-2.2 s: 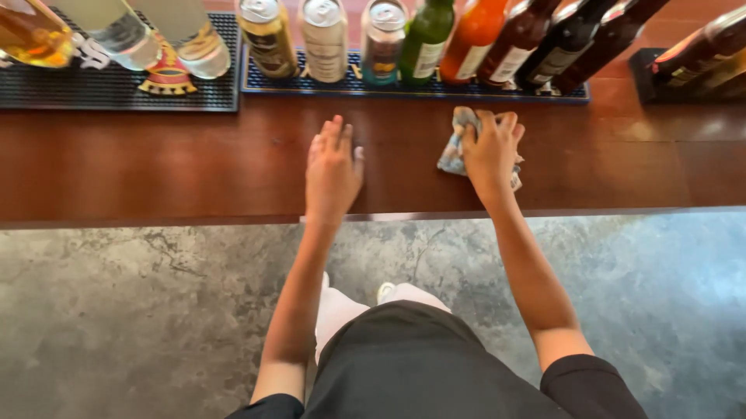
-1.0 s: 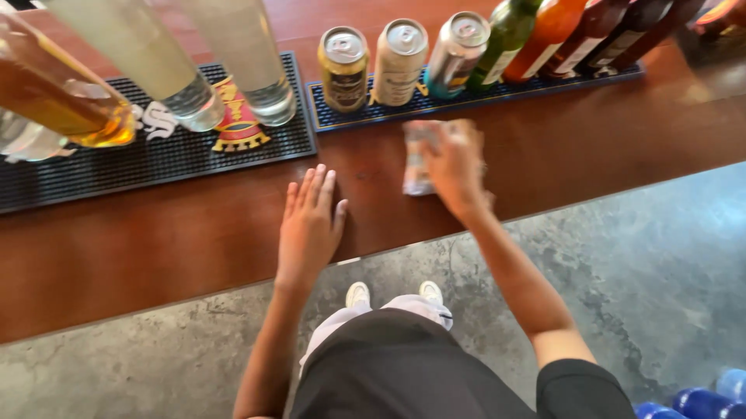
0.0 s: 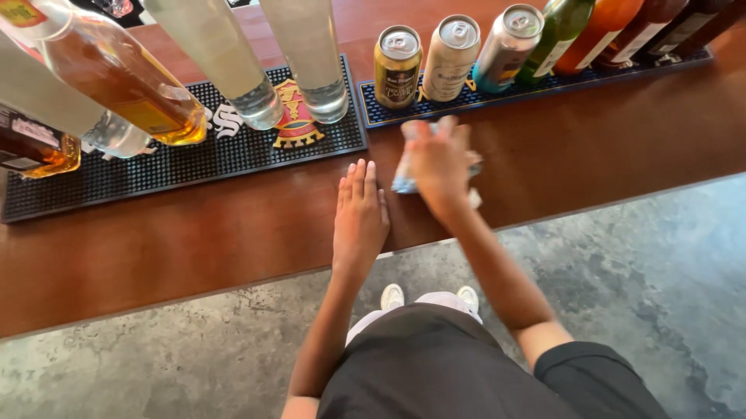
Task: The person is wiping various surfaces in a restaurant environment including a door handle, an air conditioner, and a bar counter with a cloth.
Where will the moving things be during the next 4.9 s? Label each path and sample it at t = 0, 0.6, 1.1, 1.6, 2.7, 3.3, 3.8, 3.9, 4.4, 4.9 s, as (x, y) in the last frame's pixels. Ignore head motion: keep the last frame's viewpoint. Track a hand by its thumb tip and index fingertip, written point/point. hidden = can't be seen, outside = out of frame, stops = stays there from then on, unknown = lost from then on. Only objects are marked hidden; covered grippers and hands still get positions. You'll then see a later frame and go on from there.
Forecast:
light blue patterned cloth: (429, 165) (427, 219) (467, 221) (381, 215) (326, 222) (383, 199) (325, 189) (311, 207) (383, 206) (302, 189)
left hand: (380, 194)/(371, 164) (398, 202)/(371, 173) (406, 204)/(387, 166) (401, 228)/(396, 180) (341, 213)/(331, 191) (402, 223)/(399, 176) (350, 200)/(331, 169) (336, 220)/(316, 184) (415, 223)/(398, 188) (330, 194)/(311, 164)
right hand: (413, 146)/(418, 133) (414, 211)/(409, 190) (458, 214)/(450, 190) (387, 198)/(374, 178) (455, 162)/(451, 150) (416, 188)/(407, 169) (421, 180)/(417, 163) (420, 182)/(416, 164) (418, 188)/(410, 170) (418, 180)/(413, 160)

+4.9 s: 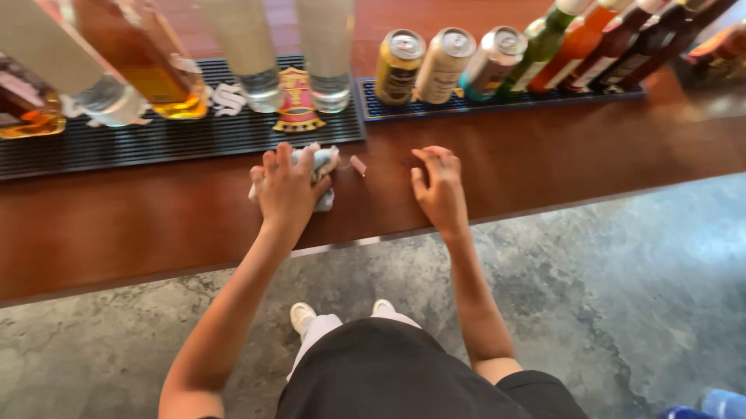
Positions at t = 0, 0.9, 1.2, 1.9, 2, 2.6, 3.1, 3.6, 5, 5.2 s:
light blue patterned cloth: (303, 175) (315, 188) (261, 174) (270, 221) (267, 206) (221, 263) (280, 223) (218, 185) (134, 196) (106, 245)
left hand: (330, 181)/(314, 151) (348, 183)/(341, 164) (283, 174)/(274, 149) (300, 227)/(283, 196) (294, 207)/(273, 181) (245, 257)/(213, 239) (307, 225)/(297, 199) (240, 179)/(223, 163) (161, 192)/(135, 175) (142, 240)/(108, 217)
right hand: (415, 172)/(412, 153) (349, 184)/(336, 164) (346, 188)/(334, 172) (322, 200)/(320, 188) (323, 202)/(320, 190) (321, 210)/(317, 195) (323, 209)/(316, 196) (267, 215)/(255, 205) (206, 207)/(191, 201) (200, 206)/(193, 200)

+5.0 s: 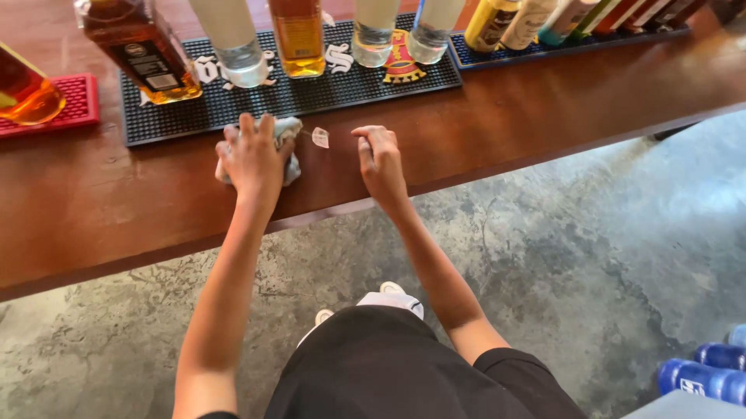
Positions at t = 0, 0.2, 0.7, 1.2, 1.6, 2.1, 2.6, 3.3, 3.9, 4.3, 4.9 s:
light blue patterned cloth: (268, 149) (253, 193) (312, 185) (312, 148) (268, 167) (296, 201) (231, 156) (197, 208) (221, 212) (170, 178) (128, 228)
left hand: (290, 144)/(269, 129) (279, 189)/(256, 166) (343, 185)/(325, 164) (336, 143)/(322, 123) (290, 154)/(266, 139) (316, 195)/(308, 177) (253, 146)/(252, 134) (230, 203)/(203, 178) (250, 197)/(244, 183) (195, 165)/(173, 150) (157, 212)/(129, 202)
right hand: (363, 138)/(349, 135) (355, 140)/(347, 135) (352, 143)/(347, 136) (361, 144)/(350, 138) (347, 143)/(336, 138) (313, 144)/(303, 139) (254, 140)/(246, 127) (243, 153)/(232, 145) (234, 162)/(222, 157) (229, 152)/(219, 143) (164, 179)/(149, 174)

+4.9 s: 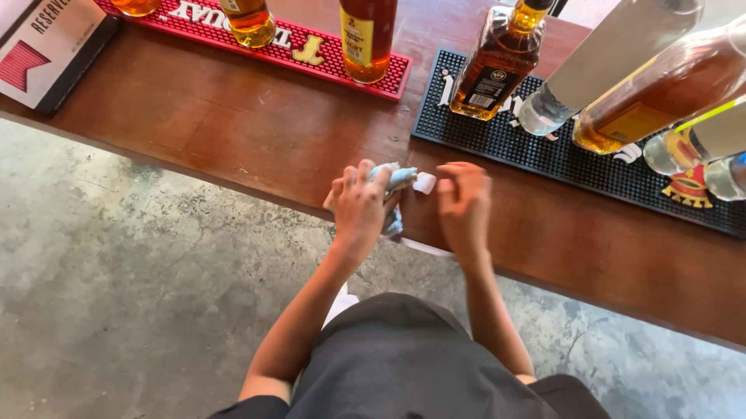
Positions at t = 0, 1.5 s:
light blue patterned cloth: (375, 196) (308, 169)
left hand: (402, 195)/(390, 177) (332, 179)/(325, 152)
right hand: (443, 182)/(437, 172) (427, 161)/(425, 147)

